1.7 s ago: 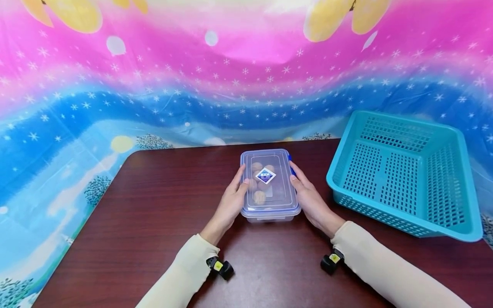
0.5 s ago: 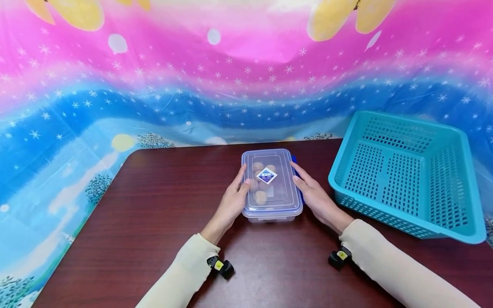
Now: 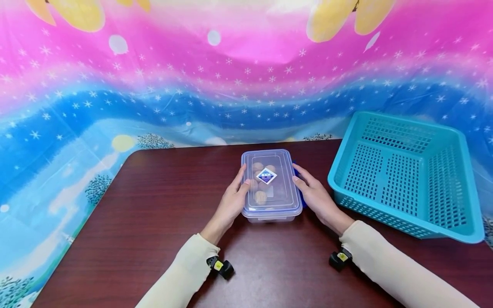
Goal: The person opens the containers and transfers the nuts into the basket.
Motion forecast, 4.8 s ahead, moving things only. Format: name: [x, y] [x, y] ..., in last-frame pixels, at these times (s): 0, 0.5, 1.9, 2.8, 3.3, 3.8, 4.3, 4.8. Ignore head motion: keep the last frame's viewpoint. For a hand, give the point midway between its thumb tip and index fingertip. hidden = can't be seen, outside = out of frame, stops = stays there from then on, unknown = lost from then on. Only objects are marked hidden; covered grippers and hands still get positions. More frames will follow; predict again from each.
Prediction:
clear plastic lid with blue rim: [269, 181] [269, 181] [269, 181] [269, 180] [268, 176] [266, 173] [267, 163] [266, 152]
left hand: [249, 171] [250, 172] [249, 178] [250, 177] [248, 175] [245, 171] [243, 164] [242, 163]
right hand: [297, 170] [298, 171] [296, 173] [295, 173] [293, 169] [292, 168] [293, 162] [296, 155]

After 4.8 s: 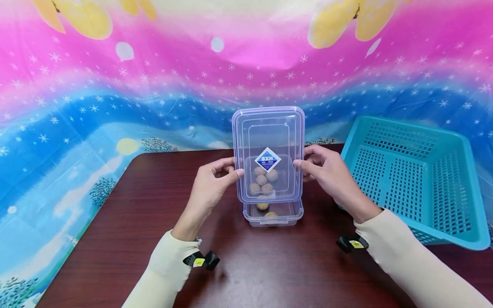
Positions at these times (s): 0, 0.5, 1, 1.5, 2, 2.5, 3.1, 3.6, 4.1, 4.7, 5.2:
clear plastic lid with blue rim: [268, 156] [271, 154] [270, 171] [264, 175] [259, 178] [236, 187] [206, 190] [197, 196] [195, 202] stops
left hand: [244, 166] [242, 163] [241, 166] [235, 168] [232, 171] [210, 175] [184, 179] [177, 186] [175, 194] [175, 192] [171, 184]
right hand: [298, 158] [298, 159] [297, 165] [298, 169] [291, 166] [268, 173] [237, 175] [225, 178] [220, 192] stops

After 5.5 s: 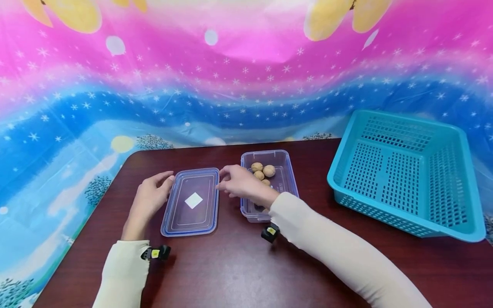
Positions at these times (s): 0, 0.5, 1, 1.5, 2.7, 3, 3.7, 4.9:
walnut: [259, 198] [259, 198] [259, 198] [259, 198] [257, 200] [258, 200] [258, 195] [328, 143]
left hand: [174, 173] [217, 171] [251, 185] [255, 192] stops
right hand: [219, 183] [250, 173] [265, 179] [263, 187] [259, 200] [260, 200] [259, 195] [330, 142]

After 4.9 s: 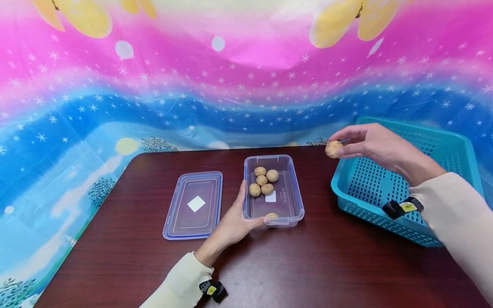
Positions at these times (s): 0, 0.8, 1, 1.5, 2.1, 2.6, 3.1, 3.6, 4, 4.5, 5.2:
walnut: [334, 149] [370, 148] [367, 153] [362, 164] stops
right hand: [334, 147] [372, 145] [367, 150] [364, 162] [367, 161] [366, 141] [328, 144] [283, 169] [263, 180] [256, 186] [255, 191]

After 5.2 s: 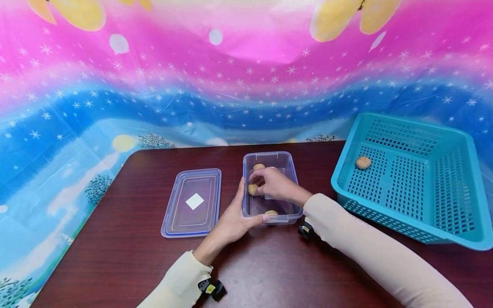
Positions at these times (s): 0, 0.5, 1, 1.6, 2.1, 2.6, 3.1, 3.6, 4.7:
walnut: [253, 190] [253, 192] [253, 187] [262, 160] [303, 136] [349, 132] [376, 146] [381, 157] [380, 166]
right hand: [254, 188] [255, 193] [253, 188] [263, 160] [304, 135] [351, 130] [376, 142] [381, 155] [387, 154]

